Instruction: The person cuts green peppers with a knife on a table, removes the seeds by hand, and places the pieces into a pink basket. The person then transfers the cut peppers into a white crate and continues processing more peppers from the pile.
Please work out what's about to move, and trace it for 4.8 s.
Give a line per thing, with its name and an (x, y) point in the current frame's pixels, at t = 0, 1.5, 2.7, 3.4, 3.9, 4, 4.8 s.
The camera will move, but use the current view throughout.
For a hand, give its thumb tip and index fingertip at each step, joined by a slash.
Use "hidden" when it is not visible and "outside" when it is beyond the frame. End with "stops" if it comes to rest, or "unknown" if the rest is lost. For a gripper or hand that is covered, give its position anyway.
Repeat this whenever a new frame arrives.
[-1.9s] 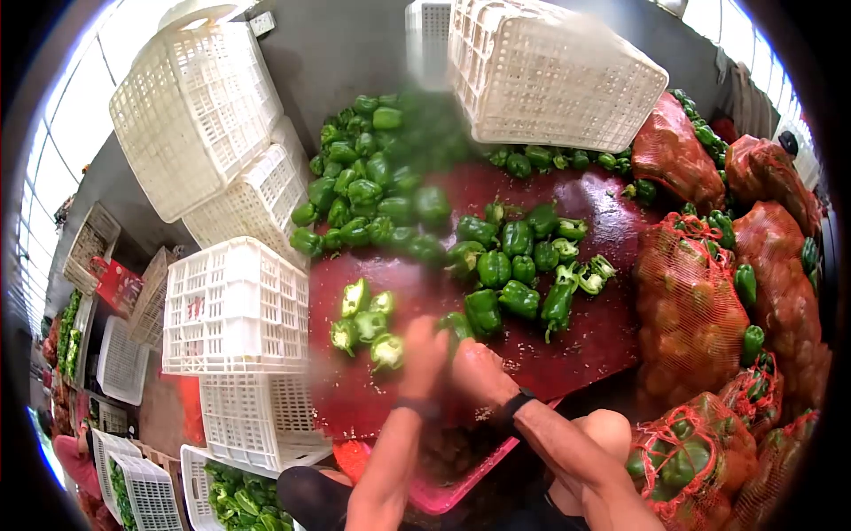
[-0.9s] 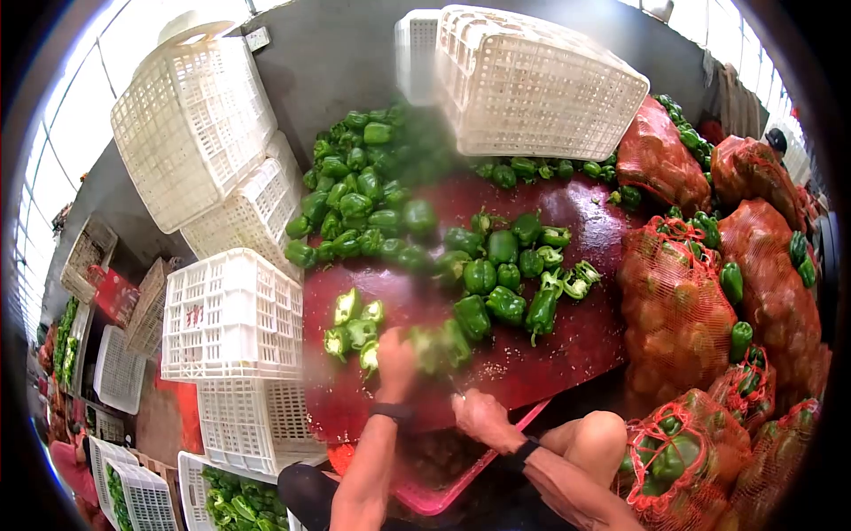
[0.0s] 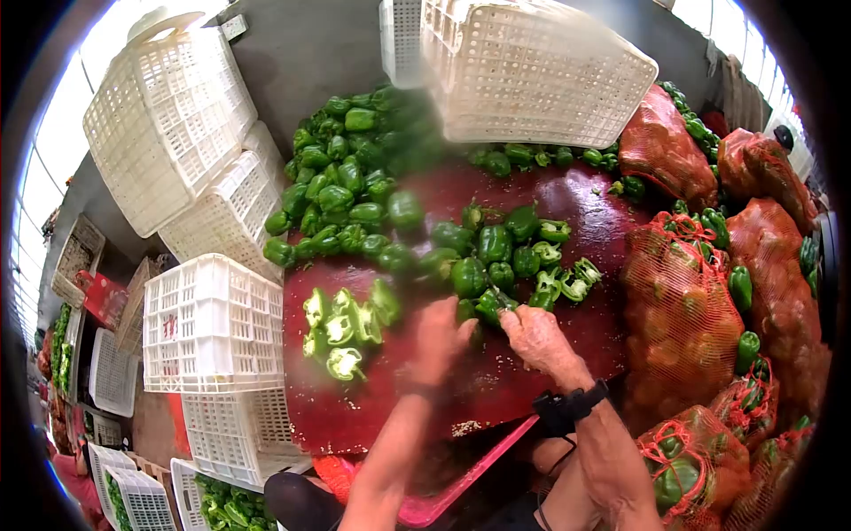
cleaver with wooden handle: (503, 300) (438, 347) hidden (546, 246) (507, 264) (481, 280) (415, 362)
green bell pepper: (467, 315) (419, 350) (426, 359) (425, 354) (380, 358) (365, 349) (371, 342)
green bell pepper: (492, 308) (492, 308) (492, 308) (502, 304) (432, 355) (417, 365) (397, 370)
left hand: (471, 319)/(458, 299) (415, 350)/(404, 338) (388, 359)/(381, 351) (517, 321)/(509, 298) (437, 380)/(437, 357) (424, 380)/(416, 349) (400, 380)/(386, 360)
right hand: (511, 320)/(506, 321) (456, 382)/(465, 380) (450, 423)/(455, 426) (549, 281)/(549, 295) (513, 303)/(517, 314) (494, 324)/(495, 328) (434, 395)/(436, 393)

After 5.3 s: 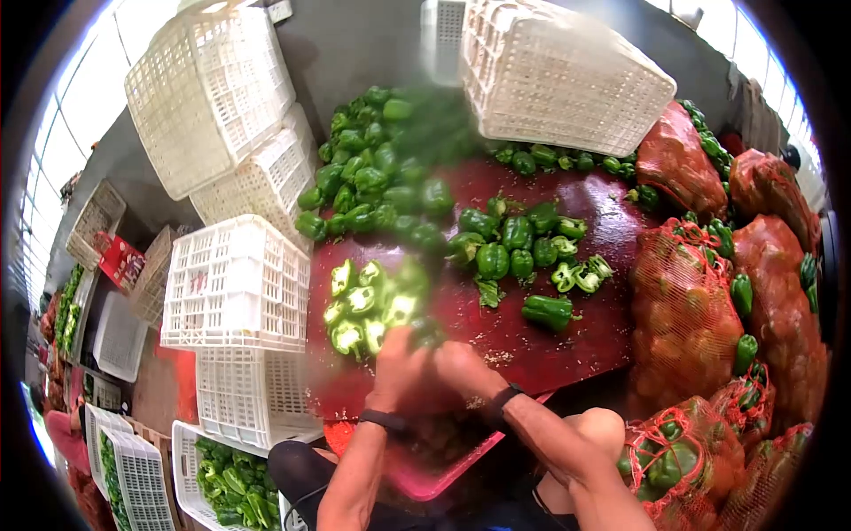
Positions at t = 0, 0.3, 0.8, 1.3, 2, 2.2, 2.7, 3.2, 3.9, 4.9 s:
cleaver with wooden handle: hidden hidden hidden hidden (503, 250) (530, 236) (548, 234) (562, 232) (632, 226) (492, 296)
green bell pepper: (492, 260) (492, 260) (492, 260) (492, 260) (492, 260) (492, 260) (492, 260) (492, 260) (524, 282) (473, 320)
left hand: (430, 346)/(421, 329) (427, 348)/(416, 329) (425, 350)/(418, 330) (395, 336)/(394, 318) (445, 311)/(432, 309) (461, 284)/(455, 280) (493, 284)/(488, 261) (515, 360)/(517, 337) (522, 285)/(524, 267) (473, 320)/(461, 310)
right hand: (439, 358)/(440, 361) (433, 369)/(436, 367) (423, 364)/(425, 366) (460, 364)/(469, 365) (517, 287)/(518, 288) (540, 262)/(545, 274) (554, 259)/(553, 271) (565, 250)/(562, 267) (634, 237)/(624, 249) (502, 325)/(508, 333)

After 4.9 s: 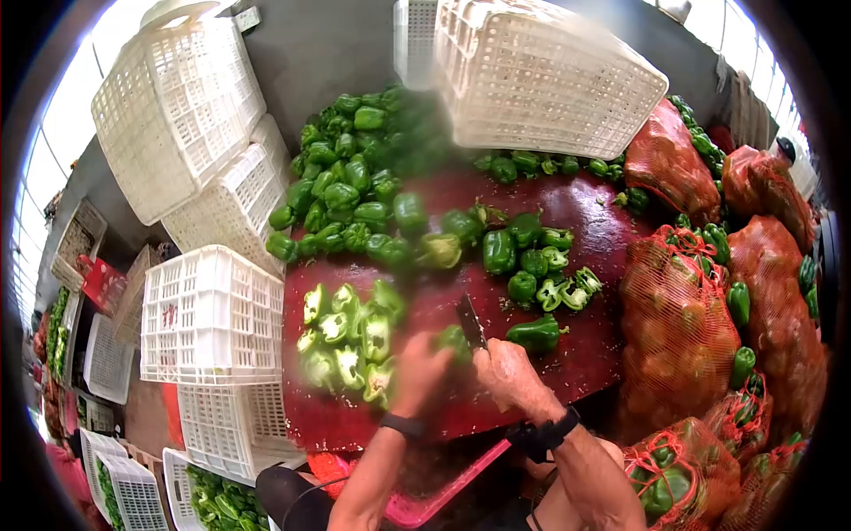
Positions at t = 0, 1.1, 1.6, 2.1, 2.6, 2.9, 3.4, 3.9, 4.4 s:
cleaver with wooden handle: (471, 323) (470, 334) (452, 330) (435, 326) stops
green bell pepper: (452, 345) (450, 344) (458, 344) (481, 336) stops
green bell pepper: (525, 228) (525, 228) (525, 228) (506, 221) (487, 215) (452, 253) (347, 428) (363, 431) (379, 428)
left hand: (450, 350)/(438, 338) (448, 349)/(435, 343) (436, 346)/(427, 337) (326, 297)/(322, 289) (343, 388)/(340, 365) (354, 403)/(352, 387) (349, 435)/(340, 422) (355, 448)/(346, 431) (358, 449)/(351, 430)
right hand: (480, 359)/(487, 366) (477, 380)/(481, 379) (458, 377)/(467, 382) (473, 213)/(483, 214) (479, 204)/(488, 202) (452, 242)/(447, 235) (352, 443)/(333, 433) (372, 438)/(367, 433) (401, 432)/(398, 428)

